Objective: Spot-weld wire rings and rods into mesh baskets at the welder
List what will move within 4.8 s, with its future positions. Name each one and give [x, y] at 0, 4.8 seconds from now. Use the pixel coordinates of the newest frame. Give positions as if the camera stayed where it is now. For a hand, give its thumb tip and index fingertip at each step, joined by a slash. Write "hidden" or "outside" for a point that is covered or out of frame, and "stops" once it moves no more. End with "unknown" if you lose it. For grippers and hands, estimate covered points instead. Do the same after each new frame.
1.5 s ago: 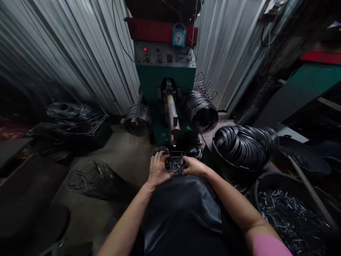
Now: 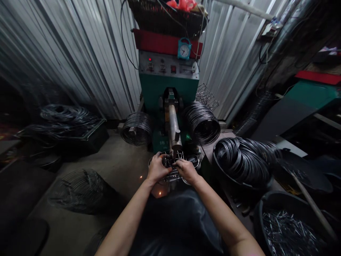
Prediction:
right hand: [175, 168]/[172, 168] [266, 214]/[266, 221]

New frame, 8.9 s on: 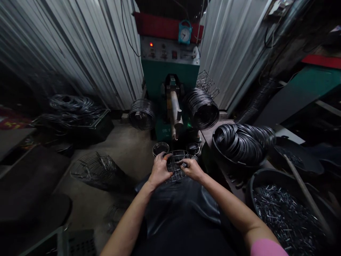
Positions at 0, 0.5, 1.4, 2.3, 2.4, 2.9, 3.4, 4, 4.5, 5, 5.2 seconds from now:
small wire mesh basket: [177, 165] [176, 163] [175, 153] [175, 144] [175, 144] [175, 142] [176, 140] [167, 143] [177, 155] stops
handful of short metal rods: [184, 166] hidden hidden hidden hidden [197, 165] [200, 170] [197, 176] [184, 153] hidden hidden
left hand: [170, 171]/[172, 155] [169, 171]/[169, 153] [171, 156]/[170, 144] [173, 147]/[170, 138] [174, 146]/[169, 137] [173, 142]/[168, 133] [175, 141]/[171, 132] [164, 149]/[156, 139] [172, 162]/[174, 148] stops
right hand: [181, 167]/[176, 165] [179, 169]/[176, 167] [179, 157]/[175, 156] [179, 147]/[175, 146] [179, 146]/[175, 144] [195, 160]/[196, 161] [198, 162]/[199, 164] [194, 176]/[192, 176] [184, 157]/[182, 153] [182, 163]/[177, 159] [180, 161]/[176, 158]

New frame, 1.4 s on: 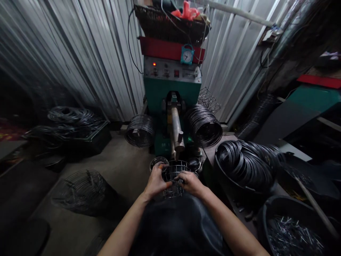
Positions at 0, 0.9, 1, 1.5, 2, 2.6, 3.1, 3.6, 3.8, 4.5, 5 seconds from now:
small wire mesh basket: [174, 176] [174, 166] [174, 166] [175, 162] [176, 161] [166, 163] [176, 181] [177, 181] [176, 180] [173, 174] [175, 166]
handful of short metal rods: hidden hidden hidden [199, 192] [203, 198] [200, 206] [185, 178] hidden hidden hidden hidden
left hand: [169, 181]/[168, 166] [172, 169]/[168, 158] [173, 168]/[168, 157] [172, 162]/[167, 152] [174, 161]/[170, 151] [162, 172]/[153, 158] [170, 190]/[173, 172] [170, 189]/[172, 171] [170, 188]/[171, 170] [170, 176]/[170, 162] [171, 170]/[169, 157]
right hand: [179, 182]/[174, 181] [179, 169]/[174, 168] [179, 169]/[174, 165] [197, 185]/[198, 185] [200, 187]/[202, 189] [196, 206]/[194, 205] [185, 183]/[182, 178] [182, 191]/[176, 185] [180, 188]/[175, 184] [177, 175]/[174, 173] [183, 170]/[184, 162]

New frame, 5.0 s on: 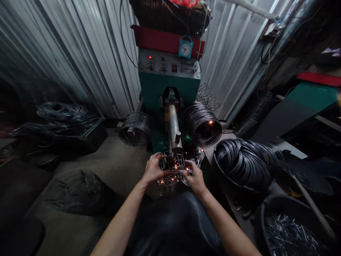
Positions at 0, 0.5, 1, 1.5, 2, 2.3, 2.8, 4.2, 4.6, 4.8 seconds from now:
small wire mesh basket: [172, 166] [170, 159] [164, 163] [166, 179] [174, 185] [172, 181] [173, 174] [172, 159] [164, 162] [164, 162]
left hand: [168, 170]/[166, 157] [165, 165]/[162, 152] [161, 172]/[150, 158] [160, 187]/[151, 167] [168, 193]/[168, 177] [167, 188]/[168, 174] [167, 178]/[169, 165] [169, 163]/[165, 151] [162, 171]/[150, 156] [163, 171]/[150, 156]
right hand: [181, 170]/[182, 162] [193, 187]/[195, 187] [199, 188]/[198, 186] [188, 201]/[185, 194] [178, 189]/[172, 187] [176, 190]/[170, 186] [176, 180]/[171, 178] [198, 188]/[199, 188] [197, 190]/[197, 188] [196, 196]/[196, 198]

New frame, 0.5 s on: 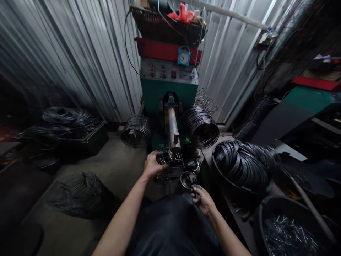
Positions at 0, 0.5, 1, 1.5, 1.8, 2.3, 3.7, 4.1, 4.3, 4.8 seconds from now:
small wire mesh basket: [169, 160] [164, 164] [166, 178] [173, 184] [171, 180] [172, 174] [172, 160] [163, 163] [163, 163] [160, 159]
handful of short metal rods: [195, 194] [201, 195] [191, 196] hidden hidden hidden [199, 199] [199, 191] [200, 199] [201, 193]
left hand: [165, 165]/[162, 154] [161, 173]/[150, 159] [159, 187]/[151, 168] [167, 193]/[167, 177] [167, 188]/[168, 174] [167, 179]/[168, 166] [168, 164]/[165, 152] [162, 171]/[150, 157] [163, 171]/[150, 157] [163, 148]/[162, 151]
right hand: [192, 188]/[194, 187] [198, 188]/[197, 187] [186, 200]/[184, 194] [177, 189]/[171, 187] [175, 190]/[169, 186] [175, 180]/[171, 178] [197, 189]/[198, 189] [196, 190]/[196, 189] [195, 197]/[195, 199] [198, 189]/[197, 188]

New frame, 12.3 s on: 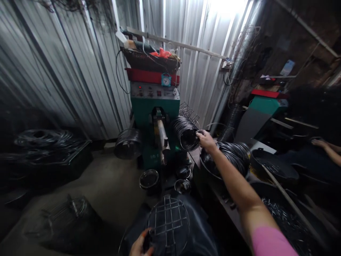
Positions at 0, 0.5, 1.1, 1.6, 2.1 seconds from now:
round wire grid frame: [168, 224] [170, 223] [171, 225] [169, 233] [167, 236]
thin wire ring: hidden [131, 253] outside [132, 248] [132, 245]
thin wire ring: [215, 137] [167, 194] [166, 219] [167, 227] [167, 230]
left hand: [153, 245]/[153, 231] [153, 246]/[153, 229] outside/[145, 237] [146, 225]/[146, 220] [147, 228]/[149, 221]
right hand: [196, 134]/[196, 135] [182, 183]/[184, 181] [182, 200]/[180, 198] [185, 210]/[183, 206] [184, 212]/[180, 206]

